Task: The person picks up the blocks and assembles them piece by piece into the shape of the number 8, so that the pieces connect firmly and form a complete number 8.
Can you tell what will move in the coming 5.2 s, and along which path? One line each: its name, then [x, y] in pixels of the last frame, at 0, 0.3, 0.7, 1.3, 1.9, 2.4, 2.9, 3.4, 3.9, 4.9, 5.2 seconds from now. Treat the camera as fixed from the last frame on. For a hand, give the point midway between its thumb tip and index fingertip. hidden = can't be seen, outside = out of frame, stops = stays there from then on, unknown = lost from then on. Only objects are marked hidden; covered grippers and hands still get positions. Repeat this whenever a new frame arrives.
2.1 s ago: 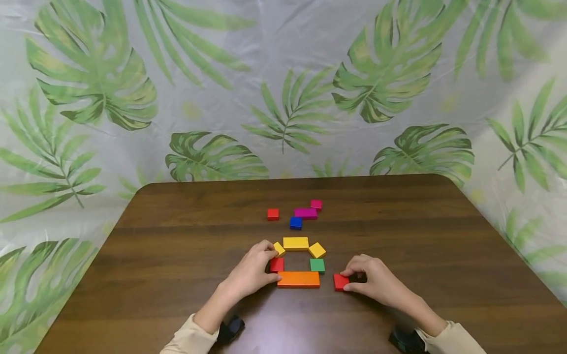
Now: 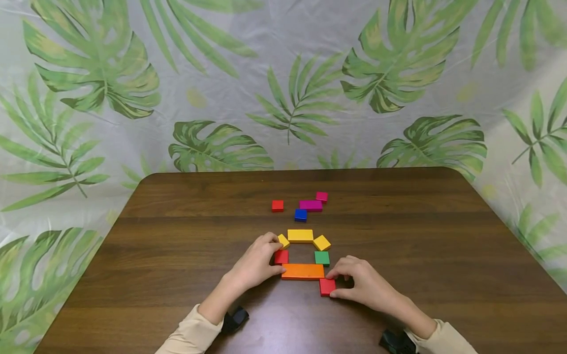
pink square block: [322, 197] [322, 197] [322, 197] [322, 197] [321, 196] [329, 202] [344, 221] [354, 257] [359, 286] [347, 308] [338, 311]
right hand: [330, 286] [330, 285] [335, 260] [334, 208] [326, 196] [334, 203] [347, 221] [358, 256] [361, 286] [352, 307] [344, 310]

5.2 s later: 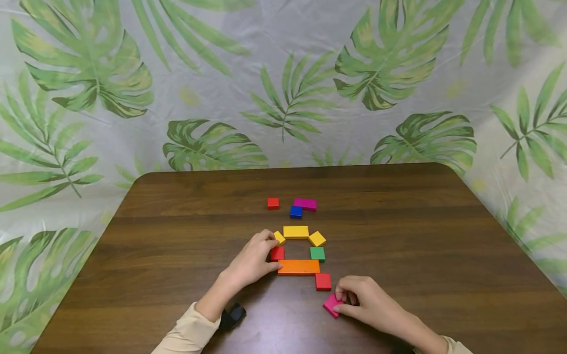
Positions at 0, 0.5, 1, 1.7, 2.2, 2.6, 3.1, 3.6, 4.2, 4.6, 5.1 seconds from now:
left hand: [285, 255] [285, 256] [285, 255] [285, 253] [284, 252] [284, 252] [284, 254] [284, 254] [283, 252] [279, 244] [273, 212]
right hand: [339, 303] [332, 301] [331, 299] [335, 302] [331, 301] [331, 300] [334, 288] [323, 264] stops

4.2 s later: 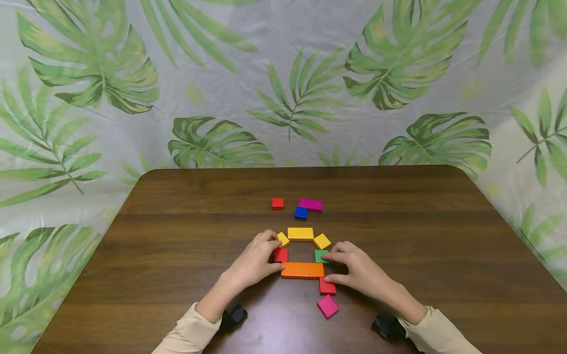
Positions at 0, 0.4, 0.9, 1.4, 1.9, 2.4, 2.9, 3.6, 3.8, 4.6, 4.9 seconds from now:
red square block: [278, 204] [278, 204] [278, 204] [279, 204] [279, 206] [271, 215] [256, 237] [262, 274] [265, 278] [278, 285] [279, 285]
left hand: [287, 254] [283, 246] [278, 213] [278, 205] [280, 206] [271, 215] [256, 237] [261, 272] [263, 277] [276, 283] [277, 283]

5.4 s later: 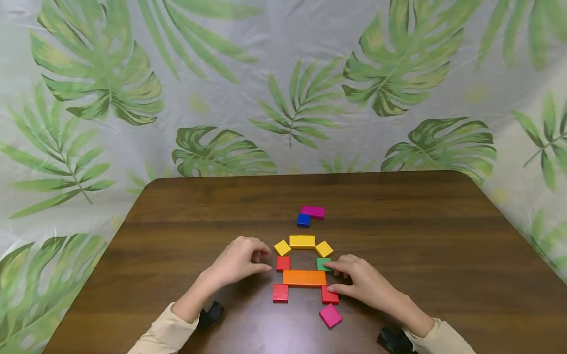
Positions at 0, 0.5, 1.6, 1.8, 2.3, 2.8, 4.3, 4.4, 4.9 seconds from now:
blue square block: [303, 220] [303, 220] [299, 221] [295, 222] [280, 224] [266, 230] [252, 291] [252, 294] [268, 311]
left hand: [275, 261] [298, 219] [302, 220] [297, 220] [283, 223] [270, 231] [254, 292] [254, 296] [265, 317]

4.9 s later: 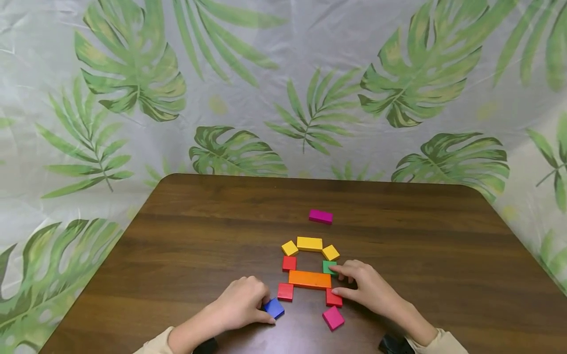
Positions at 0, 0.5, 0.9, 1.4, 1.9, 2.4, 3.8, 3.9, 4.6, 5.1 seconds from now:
blue square block: [275, 309] [282, 311] stops
magenta rectangular block: [321, 216] [321, 216] [321, 216] [321, 216] [321, 216] [321, 216] [321, 216] [321, 216] [326, 216] [350, 231]
left hand: [272, 315] [279, 317] [281, 317] [282, 316] [280, 314] [290, 278] [292, 281] [292, 281] [295, 282] [296, 284]
right hand: [333, 279] [332, 278] [332, 278] [332, 278] [332, 278] [332, 278] [334, 232] [333, 224] [338, 218] [360, 233]

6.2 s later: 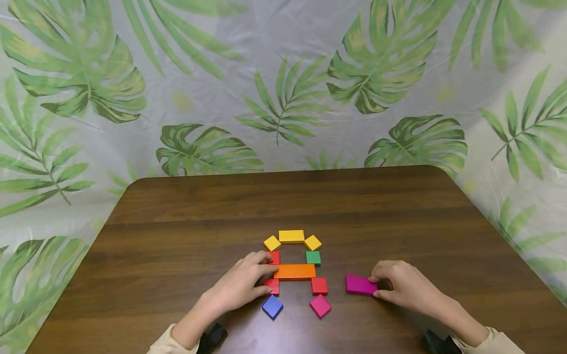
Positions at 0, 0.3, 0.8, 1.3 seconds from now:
magenta rectangular block: [361, 285] [351, 315] [322, 338] [310, 334]
right hand: [374, 288] [364, 315] [334, 337] [311, 340]

